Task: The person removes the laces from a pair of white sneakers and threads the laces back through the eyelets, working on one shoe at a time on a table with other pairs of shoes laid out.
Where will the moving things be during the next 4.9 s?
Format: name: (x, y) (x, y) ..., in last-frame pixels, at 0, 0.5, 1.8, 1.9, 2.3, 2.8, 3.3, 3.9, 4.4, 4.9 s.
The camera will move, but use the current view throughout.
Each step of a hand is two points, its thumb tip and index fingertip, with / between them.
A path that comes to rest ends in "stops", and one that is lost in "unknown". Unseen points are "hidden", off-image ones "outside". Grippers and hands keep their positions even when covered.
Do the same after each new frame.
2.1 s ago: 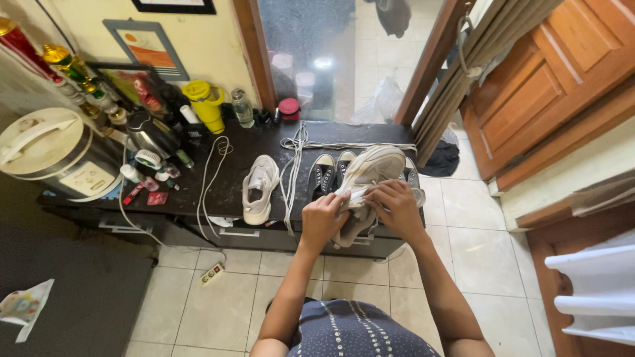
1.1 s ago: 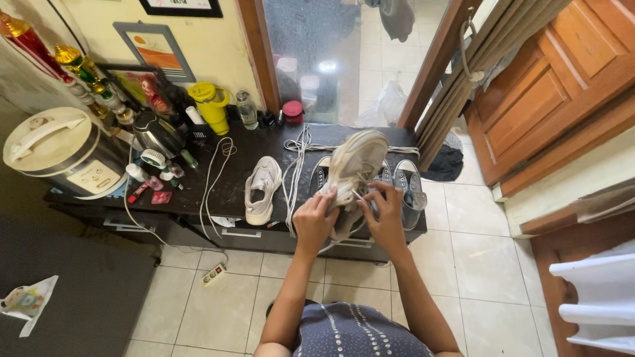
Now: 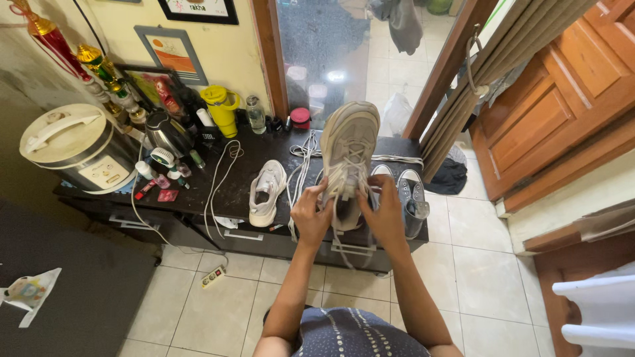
white sneaker with lace: (348, 162) (356, 175) (347, 189) (349, 194) (352, 203) (342, 205) (329, 199) (303, 193) (276, 195) (265, 193)
white shoelace: (351, 166) (357, 174) (347, 187) (350, 186) (351, 189) (344, 191) (330, 187) (304, 183) (272, 182) (274, 185)
left hand: (331, 195)/(326, 179) (346, 203)/(336, 186) (330, 198)/(323, 198) (334, 202)/(328, 201) (343, 203)/(334, 204) (325, 201)/(316, 207) (311, 197)/(303, 202) (287, 191)/(279, 195) (272, 195)/(262, 196) (253, 190)/(246, 194)
right hand: (358, 193)/(369, 180) (368, 194)/(375, 191) (366, 203)/(370, 198) (367, 203)/(371, 194) (352, 202)/(351, 192) (342, 210)/(347, 208) (338, 203)/(334, 204) (325, 188)/(321, 195) (273, 194)/(278, 189) (315, 199)/(322, 196)

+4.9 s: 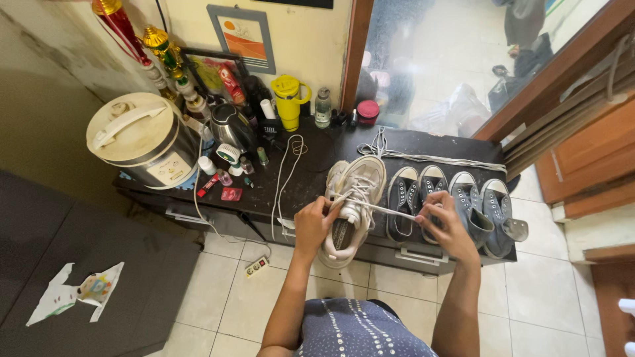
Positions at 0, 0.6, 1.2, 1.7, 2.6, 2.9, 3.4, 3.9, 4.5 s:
white sneaker with lace: (353, 208) (365, 215) (351, 206) (399, 204) (458, 232) (460, 235) (464, 245) (473, 243) (453, 232)
white shoelace: (362, 199) (363, 206) (357, 197) (402, 199) (461, 220) (466, 219) (467, 226) (483, 243) (462, 230)
left hand: (341, 205)/(331, 208) (354, 216)/(346, 213) (340, 210)/(330, 214) (388, 217)/(379, 217) (453, 244)/(443, 235) (461, 244)/(473, 226) (469, 243)/(472, 237) (478, 248)/(477, 237) (459, 239)/(458, 232)
right hand: (413, 221)/(419, 216) (363, 217)/(364, 208) (427, 231)/(428, 232) (412, 232)/(419, 224) (479, 233)/(480, 235) (481, 237)/(483, 238) (483, 242)/(486, 244) (490, 247)/(495, 245) (471, 244)/(479, 241)

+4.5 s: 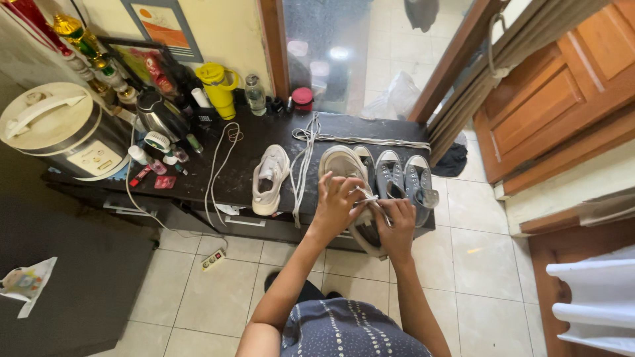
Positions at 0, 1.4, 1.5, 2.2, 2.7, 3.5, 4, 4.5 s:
white sneaker with lace: (357, 198) (309, 143) (308, 143) (302, 143) (309, 145) (320, 149) (352, 150) (361, 153)
white shoelace: (365, 196) (308, 150) (309, 150) (302, 144) (308, 146) (315, 144) (338, 155) (341, 166)
left hand: (364, 205)/(361, 198) (300, 162)/(297, 156) (299, 162)/(300, 157) (295, 161)/(296, 163) (295, 160)/(297, 161) (306, 161)/(306, 160) (299, 156)/(307, 160) (287, 155)/(278, 153)
right hand: (374, 208)/(378, 204) (315, 159)/(318, 153) (316, 156)/(320, 152) (317, 153)/(321, 153) (321, 158)/(323, 156) (337, 156)/(343, 155) (366, 160)/(373, 159) (374, 164)/(379, 164)

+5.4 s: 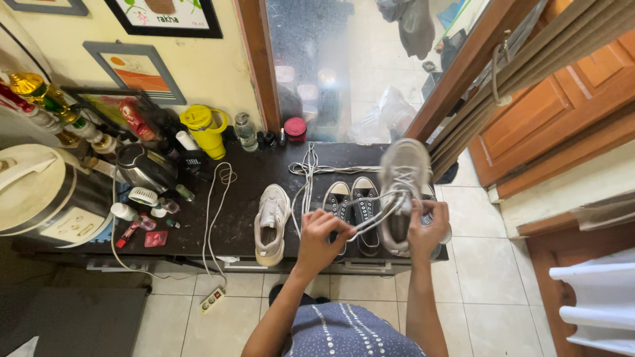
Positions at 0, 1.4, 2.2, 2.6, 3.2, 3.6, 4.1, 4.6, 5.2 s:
white sneaker with lace: (402, 194) (346, 194) (315, 201) (303, 203) (271, 181) (271, 175) (265, 163) (284, 177) (304, 181)
white shoelace: (387, 203) (347, 186) (319, 186) (311, 188) (276, 172) (272, 167) (267, 157) (284, 170) (310, 169)
left hand: (354, 233)/(349, 232) (335, 201)/(330, 196) (308, 201)/(305, 197) (291, 200)/(291, 195) (261, 194)/(256, 188) (262, 190)/(256, 184) (257, 180)/(250, 175) (274, 182)/(269, 177) (291, 188)/(286, 183)
right hand: (414, 200)/(420, 206) (360, 205)/(366, 194) (323, 211)/(321, 205) (345, 185)/(344, 183) (389, 183)/(415, 177) (278, 190)/(279, 182) (280, 184)/(270, 164) (292, 204)/(292, 197) (340, 201)/(327, 190)

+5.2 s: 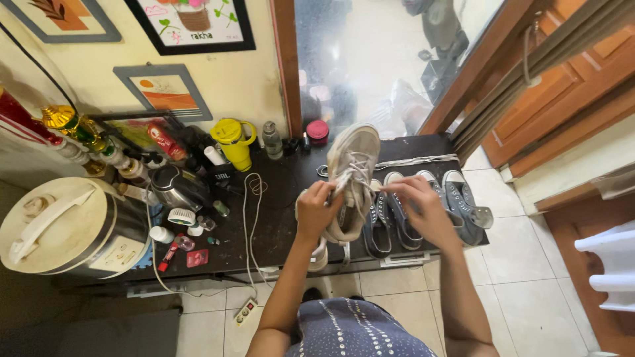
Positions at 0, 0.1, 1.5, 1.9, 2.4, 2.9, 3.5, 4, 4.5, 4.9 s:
white sneaker with lace: (352, 183) (362, 185) (405, 210) (404, 211) (399, 204) (398, 203) (398, 202) (382, 200) (375, 206) (375, 203)
white shoelace: (357, 171) (369, 173) (404, 193) (404, 193) (396, 188) (395, 189) (403, 192) (390, 189) (385, 194) (390, 193)
left hand: (340, 192)/(335, 188) (352, 196)/(347, 190) (390, 212)/(386, 211) (389, 213)/(385, 211) (383, 207)/(379, 204) (383, 209)/(379, 207) (375, 203)/(372, 201) (370, 208)/(365, 205) (361, 211)/(357, 209) (356, 211)/(353, 207)
right hand: (398, 199)/(384, 190) (386, 195)/(379, 186) (410, 203)/(414, 202) (411, 199)/(416, 204) (403, 192)/(408, 195) (401, 201)/(408, 198) (423, 195)/(425, 201) (424, 211)/(419, 210) (425, 200)/(417, 206) (454, 179)/(449, 175)

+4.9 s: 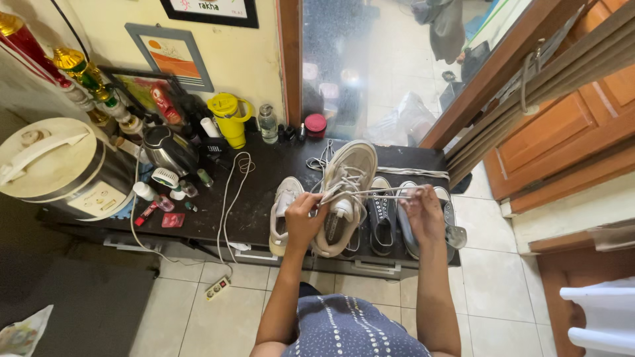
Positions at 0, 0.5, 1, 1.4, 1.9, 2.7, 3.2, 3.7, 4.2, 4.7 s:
white sneaker with lace: (344, 196) (333, 186) (300, 174) (308, 173) (309, 183) (313, 189) (324, 190) (346, 203) (349, 205) (348, 213)
white shoelace: (361, 189) (338, 175) (316, 176) (314, 161) (314, 173) (315, 182) (324, 185) (344, 193) (350, 195) (353, 201)
left hand: (325, 201)/(323, 195) (319, 194)/(316, 188) (291, 184)/(285, 181) (301, 187)/(297, 182) (299, 190)/(296, 181) (302, 196)/(302, 187) (314, 196)/(313, 190) (334, 207)/(331, 200) (340, 208)/(335, 203) (343, 212)/(338, 209)
right hand: (424, 186)/(420, 182) (348, 191)/(349, 180) (404, 187)/(409, 181) (313, 180)/(313, 168) (305, 184)/(314, 184) (312, 181)/(319, 185) (318, 184)/(331, 191) (335, 188)/(342, 193) (348, 193)/(346, 200) (363, 204)/(360, 204)

